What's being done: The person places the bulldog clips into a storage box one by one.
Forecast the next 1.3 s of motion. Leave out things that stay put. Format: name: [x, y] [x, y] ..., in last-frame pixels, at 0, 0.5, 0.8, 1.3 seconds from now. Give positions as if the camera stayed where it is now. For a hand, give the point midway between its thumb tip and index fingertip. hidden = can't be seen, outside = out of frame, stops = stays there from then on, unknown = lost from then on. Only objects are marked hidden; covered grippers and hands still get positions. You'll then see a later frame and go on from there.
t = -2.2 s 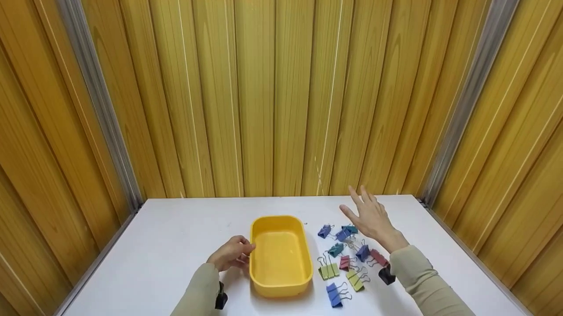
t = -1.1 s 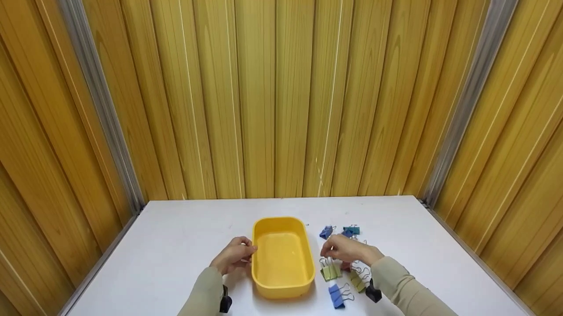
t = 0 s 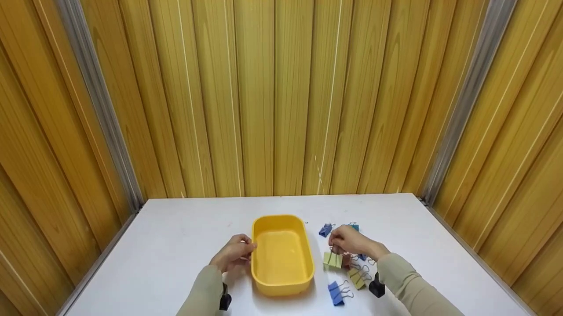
yellow bulldog clip: [333, 260] [331, 252] [327, 247] [317, 243]
right hand: [337, 247] [335, 239] [331, 235] [321, 230]

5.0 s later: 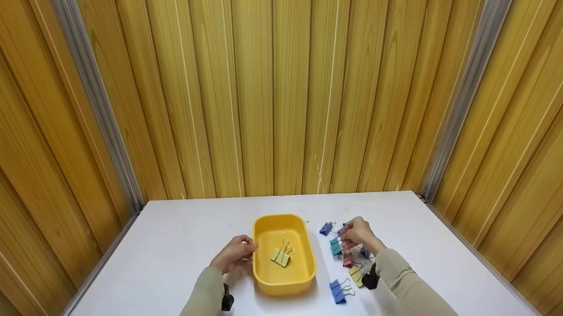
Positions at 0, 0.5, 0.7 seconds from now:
teal bulldog clip: [335, 247] [326, 236] [321, 235]
right hand: [346, 239] [337, 229] [332, 227]

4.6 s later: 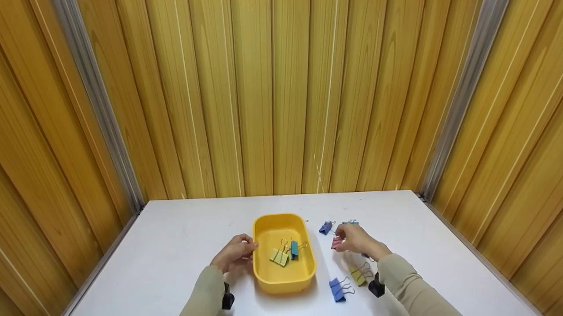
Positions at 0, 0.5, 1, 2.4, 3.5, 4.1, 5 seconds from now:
pink bulldog clip: [337, 242] [327, 235] [317, 231] [271, 237] stops
blue bulldog clip: [337, 290] [337, 290] [337, 290] [337, 290] [337, 290] [333, 284] [316, 242]
right hand: [340, 246] [331, 239] [320, 234] [296, 224] [342, 283] [338, 288] [319, 246]

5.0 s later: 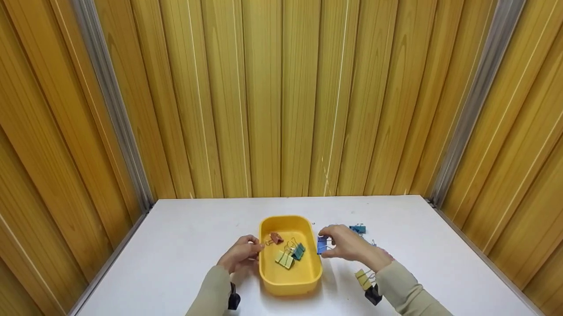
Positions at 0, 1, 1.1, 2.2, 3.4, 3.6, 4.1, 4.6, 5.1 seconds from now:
blue bulldog clip: [322, 245] [301, 228] [299, 227] [291, 237] stops
yellow bulldog clip: [363, 280] [363, 280] [363, 280] [363, 280] [364, 279] [363, 277] [354, 267] [338, 252] [326, 241]
right hand: [324, 248] [303, 231] [302, 230] [320, 226] [367, 286] [365, 283] [355, 270] [338, 254] [327, 244]

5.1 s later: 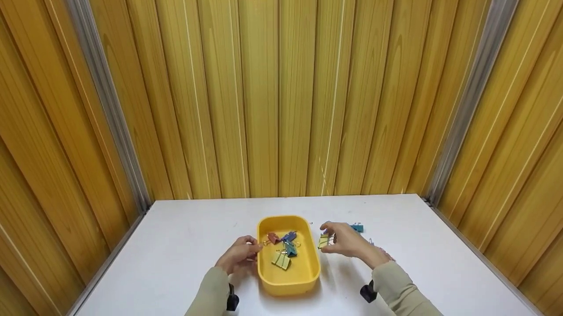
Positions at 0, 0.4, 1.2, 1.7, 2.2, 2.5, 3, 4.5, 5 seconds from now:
yellow bulldog clip: [324, 241] [315, 232] [297, 234] [299, 258] stops
blue bulldog clip: [349, 233] [349, 233] [349, 233] [348, 234] [348, 234] [347, 237] [348, 242] [346, 248] [341, 238]
right hand: [325, 243] [316, 235] [301, 235] [331, 226] [353, 231] [355, 235] [358, 240] [350, 249] [345, 240]

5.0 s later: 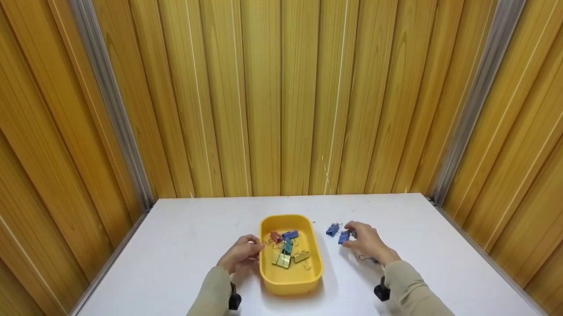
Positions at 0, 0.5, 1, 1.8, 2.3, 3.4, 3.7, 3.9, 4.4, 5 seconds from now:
blue bulldog clip: [344, 237] [332, 230] [314, 226] [292, 248] stops
blue bulldog clip: [374, 253] [374, 253] [374, 253] [374, 253] hidden [375, 258] [374, 258] [373, 256] [369, 252] [350, 238]
right hand: [347, 239] [336, 233] [318, 230] [301, 236] [345, 230] [374, 258] [375, 262] [373, 260] [368, 256] [347, 242]

